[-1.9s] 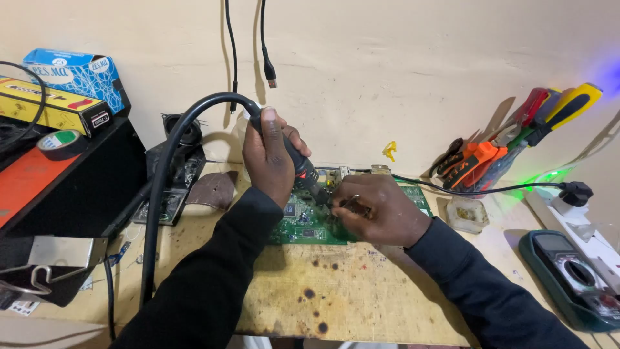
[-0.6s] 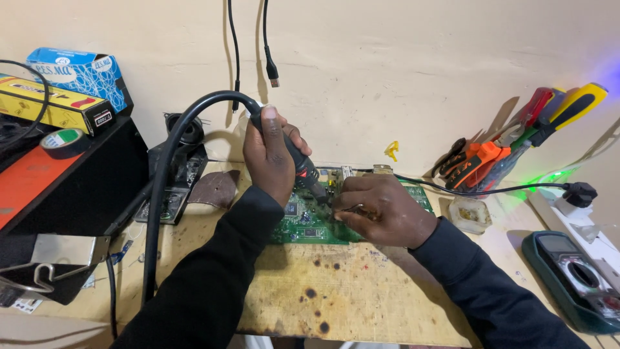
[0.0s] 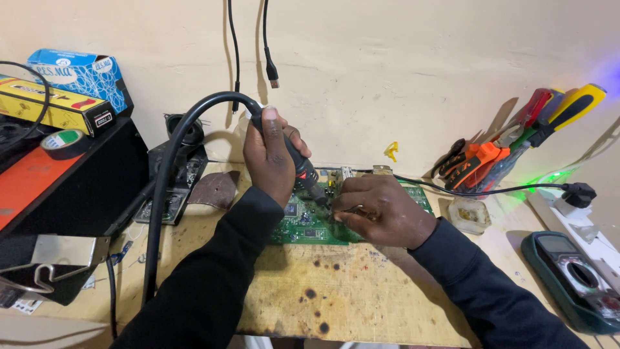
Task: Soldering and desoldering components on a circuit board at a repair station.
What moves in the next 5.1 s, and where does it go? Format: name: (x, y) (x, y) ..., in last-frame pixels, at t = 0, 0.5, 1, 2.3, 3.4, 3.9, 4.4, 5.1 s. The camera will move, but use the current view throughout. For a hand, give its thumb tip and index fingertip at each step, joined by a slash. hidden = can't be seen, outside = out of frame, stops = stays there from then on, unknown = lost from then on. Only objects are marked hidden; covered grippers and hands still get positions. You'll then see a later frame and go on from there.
metal tweezers: (355, 209) (355, 210) (355, 208) (331, 239) (372, 206) (364, 174) (378, 162) (368, 187)
right hand: (333, 212)/(332, 215) (334, 212)/(334, 217) (337, 211)/(334, 216) (324, 244)/(331, 244) (357, 206)/(347, 206) (381, 176)/(365, 173) (386, 183)/(371, 162) (364, 198)/(363, 186)

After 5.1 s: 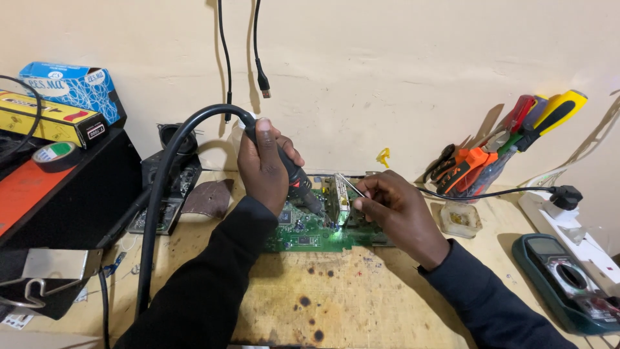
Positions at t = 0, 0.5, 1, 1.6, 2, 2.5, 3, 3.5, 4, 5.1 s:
metal tweezers: (360, 193) (355, 199) (352, 203) (349, 204) (353, 201) (358, 199) (360, 197) (352, 194) (350, 207) (368, 208)
right hand: (357, 204)/(356, 192) (352, 209)/(355, 198) (352, 213)/(355, 204) (352, 212)/(354, 203) (354, 212)/(356, 201) (346, 211)/(352, 205) (345, 209)/(354, 206) (357, 198)/(350, 186) (349, 215)/(337, 203) (351, 207)/(345, 204)

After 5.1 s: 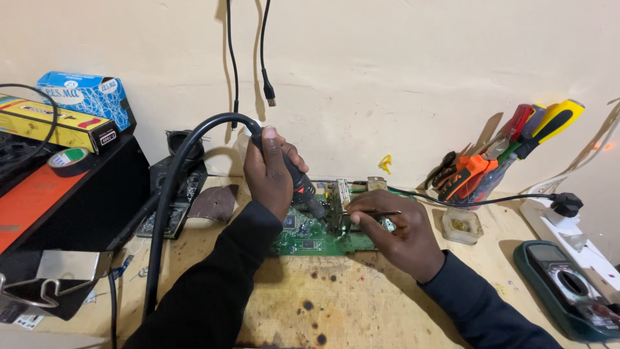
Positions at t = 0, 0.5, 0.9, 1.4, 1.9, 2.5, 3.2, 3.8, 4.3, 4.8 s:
metal tweezers: (371, 213) (357, 226) (354, 229) (353, 230) (352, 229) (351, 230) (348, 239) (350, 228) (339, 246) (333, 249)
right hand: (354, 212)/(348, 209) (345, 229)/(343, 222) (342, 229)/(336, 223) (341, 231)/(334, 226) (340, 232)/(334, 227) (339, 234)/(334, 226) (334, 237)/(332, 228) (337, 230)/(336, 228) (337, 244)/(330, 240) (328, 263)/(327, 245)

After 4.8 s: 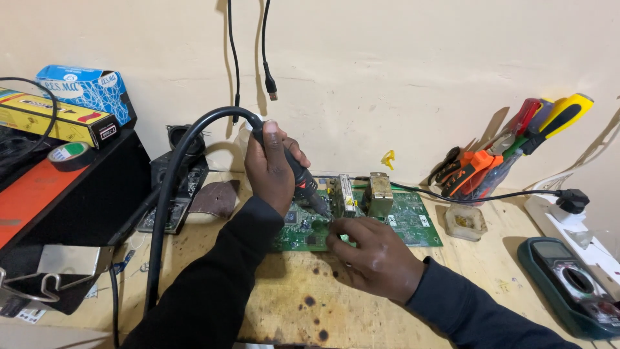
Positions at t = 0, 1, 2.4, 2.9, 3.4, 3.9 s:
metal tweezers: (335, 245) (328, 240) (361, 221) (353, 228) (362, 218) (370, 186)
right hand: (331, 260)/(330, 242) (316, 278)/(321, 270) (348, 220)/(347, 216) (341, 227)/(339, 224) (349, 216)/(347, 213) (352, 194)/(356, 186)

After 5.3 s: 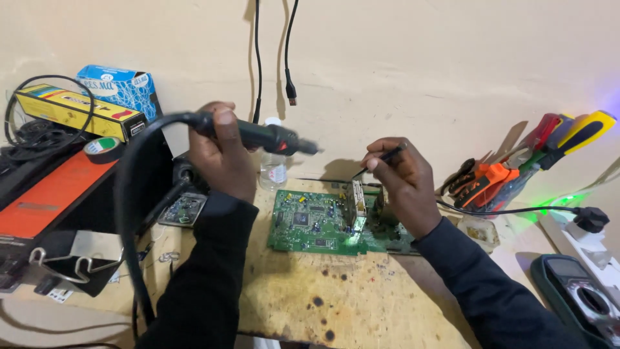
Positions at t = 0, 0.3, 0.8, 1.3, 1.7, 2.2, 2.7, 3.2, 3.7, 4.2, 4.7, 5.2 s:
black hot air gun with hose: (254, 134) (287, 145) (295, 156) (204, 151) (71, 212) (61, 264) (69, 258) stops
metal tweezers: (379, 161) (371, 156) (354, 148) (201, 157) (125, 201) (97, 244) (259, 195) (365, 164) (345, 200) (344, 198) (349, 194) (355, 197)
left hand: (222, 114)/(233, 109) (259, 129)/(261, 132) (285, 155)/(281, 141) (333, 173)/(328, 171) (317, 177)/(315, 173) (318, 175)/(317, 171) (315, 168)/(313, 167) stops
right hand: (370, 159)/(367, 148) (375, 141)/(344, 141) (299, 167)/(286, 141) (185, 183)/(164, 183) (28, 269)/(22, 258) outside/(36, 330) (89, 347)/(105, 344) (360, 140)/(352, 161) (332, 184)/(334, 192) (329, 179)/(331, 189) (337, 178)/(335, 185) (345, 192)/(345, 192)

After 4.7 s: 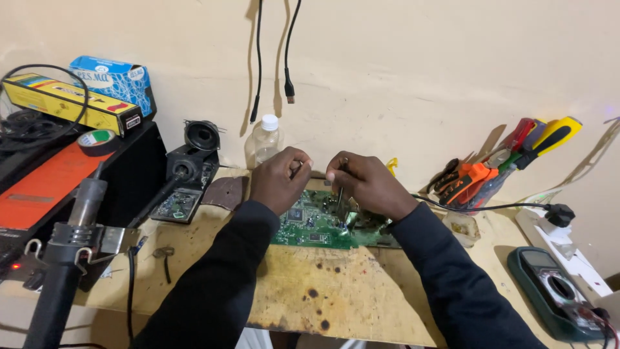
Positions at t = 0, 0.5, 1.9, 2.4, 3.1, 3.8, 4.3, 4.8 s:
metal tweezers: (342, 189) (347, 192) (348, 192) (348, 192) (350, 182) (348, 173) (346, 177) (345, 187)
left hand: (309, 164)/(305, 164) (305, 163)/(304, 166) (305, 164)/(303, 166) (305, 164)/(304, 166) (307, 165)/(305, 167) (332, 192)/(332, 183) (330, 182)/(328, 184) (325, 174)/(326, 176)
right hand: (331, 173)/(329, 180) (338, 187)/(337, 187) (341, 195)/(339, 196) (346, 191)/(346, 192) (345, 178)/(344, 179) (342, 173)/(339, 165) (341, 180)/(339, 164) (338, 186)/(340, 179)

